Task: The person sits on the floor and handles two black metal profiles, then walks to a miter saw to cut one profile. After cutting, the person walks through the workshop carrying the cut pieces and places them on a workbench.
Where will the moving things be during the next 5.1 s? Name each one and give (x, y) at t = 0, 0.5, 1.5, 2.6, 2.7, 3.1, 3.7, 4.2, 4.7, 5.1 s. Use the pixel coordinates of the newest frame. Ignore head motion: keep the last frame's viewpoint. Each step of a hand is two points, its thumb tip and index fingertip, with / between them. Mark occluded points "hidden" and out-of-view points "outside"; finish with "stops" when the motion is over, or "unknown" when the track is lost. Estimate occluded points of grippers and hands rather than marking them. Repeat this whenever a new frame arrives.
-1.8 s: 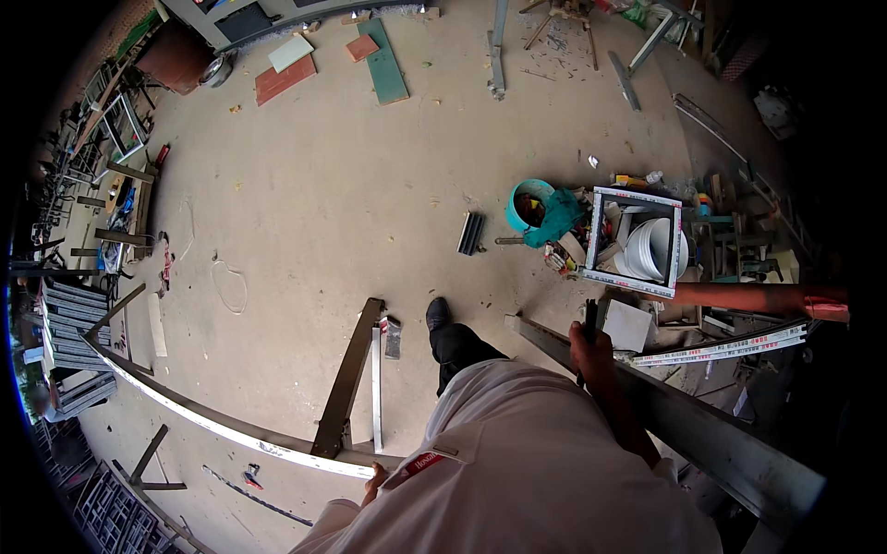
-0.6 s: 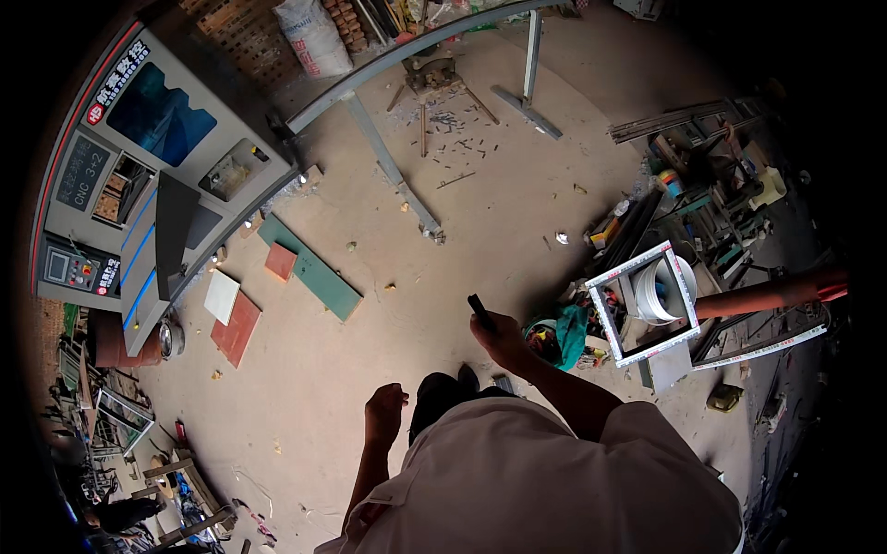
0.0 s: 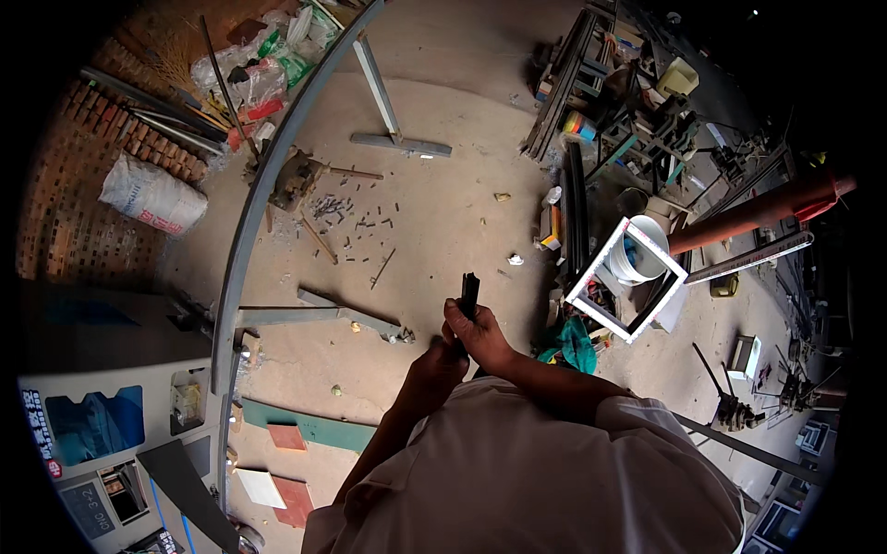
bunch of short black metal profiles: (466, 307) (448, 138) outside outside outside outside outside outside outside outside
left hand: (462, 360)/(460, 356) (429, 172)/(426, 178) outside outside outside outside outside outside outside outside
right hand: (446, 305)/(453, 329) (440, 121)/(428, 147) outside outside outside outside outside outside outside outside

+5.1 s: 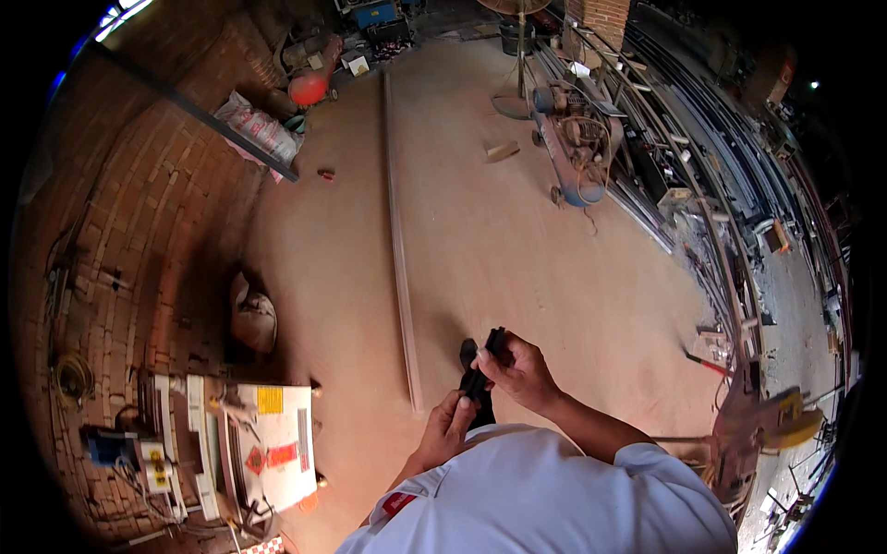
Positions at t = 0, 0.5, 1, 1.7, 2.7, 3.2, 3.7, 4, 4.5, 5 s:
bunch of short black metal profiles: (482, 367) (482, 137) (433, 60) (406, 27) outside outside outside outside outside outside
left hand: (467, 401)/(477, 410) (464, 155)/(463, 160) (425, 72)/(432, 79) (409, 35)/(409, 39) outside outside outside outside outside (348, 1)/(349, 4)
right hand: (480, 356)/(487, 362) (457, 137)/(459, 151) (420, 56)/(417, 67) (397, 20)/(397, 26) outside outside outside outside outside outside

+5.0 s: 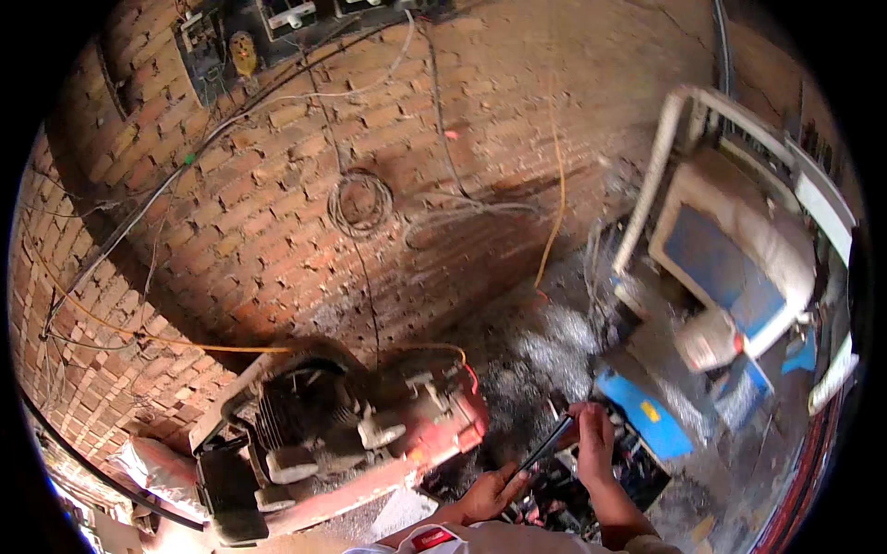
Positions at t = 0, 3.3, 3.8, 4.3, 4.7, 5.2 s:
bunch of short black metal profiles: (543, 447) (409, 310) (409, 323) (401, 374) (383, 513) outside
left hand: (524, 477)/(521, 477) (427, 313)/(438, 331) (430, 323)/(442, 341) (422, 380)/(436, 387) (407, 518)/(418, 510) outside

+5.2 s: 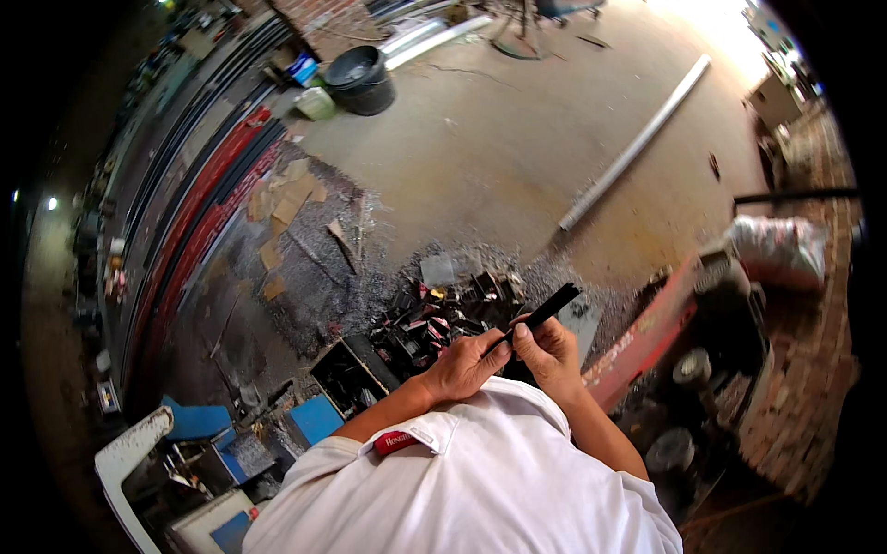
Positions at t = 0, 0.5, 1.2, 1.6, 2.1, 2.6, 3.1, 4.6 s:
bunch of short black metal profiles: (534, 319) (516, 132) (385, 45) (316, 42) (253, 55) (219, 70) (199, 79) (198, 55)
left hand: (510, 348)/(507, 349) (510, 157)/(518, 174) (387, 67)/(401, 75) (312, 53)/(323, 60) (252, 63)/(261, 64) (217, 78)/(223, 78) (196, 84)/(200, 84) (194, 59)/(196, 61)
right hand: (521, 328)/(515, 325) (510, 136)/(510, 145) (376, 44)/(383, 52) (309, 40)/(316, 45) (247, 51)/(251, 56) (214, 67)/(218, 71) (195, 79)/(198, 82) (194, 58)/(197, 59)

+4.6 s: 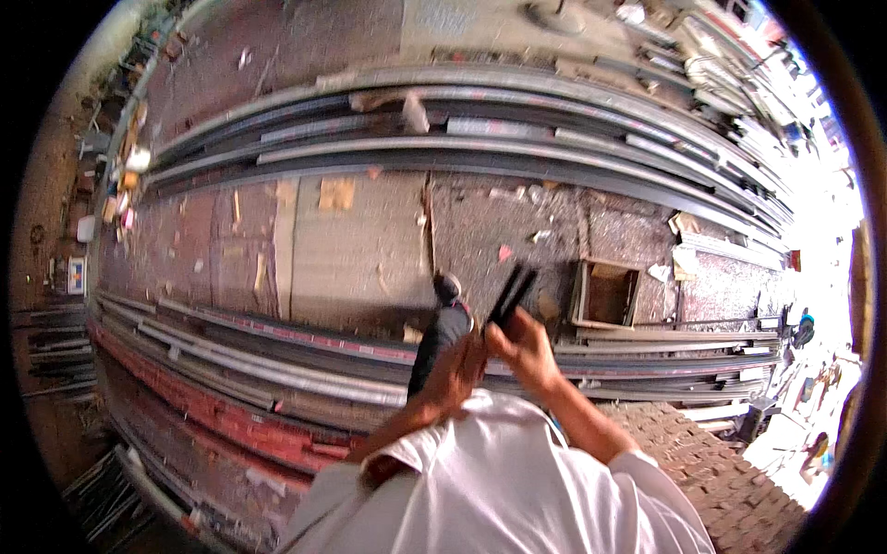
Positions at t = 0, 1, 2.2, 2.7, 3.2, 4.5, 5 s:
bunch of short black metal profiles: (504, 305) (330, 47) outside outside outside outside outside
left hand: (477, 345)/(479, 358) (321, 63)/(333, 76) outside outside outside outside outside
right hand: (484, 333)/(486, 330) (325, 51)/(335, 64) outside outside outside outside outside

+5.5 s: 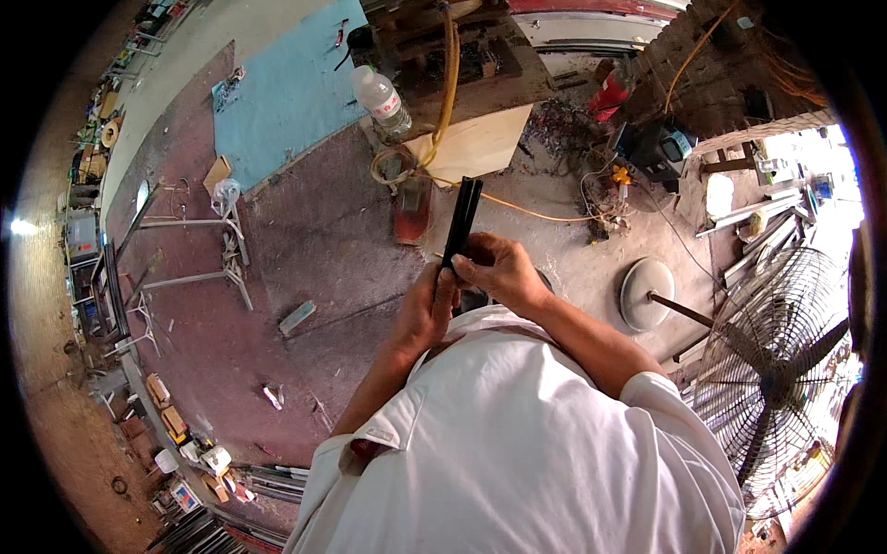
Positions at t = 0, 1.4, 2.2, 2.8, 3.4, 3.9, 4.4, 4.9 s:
bunch of short black metal profiles: (459, 231) (492, 132) (451, 173) (451, 182) (448, 182) (428, 181) (436, 179) (436, 177)
left hand: (451, 274)/(456, 284) (481, 166)/(479, 176) (444, 202)/(437, 209) (446, 207)/(437, 219) (443, 207)/(435, 218) (431, 206)/(427, 220) (431, 202)/(425, 214) (429, 199)/(422, 205)
right hand: (458, 259)/(455, 253) (494, 148)/(485, 148) (498, 130)/(493, 144) (485, 131)/(483, 133) (491, 116)/(490, 125) (474, 103)/(477, 118) (471, 103)/(472, 120) (469, 103)/(469, 119)

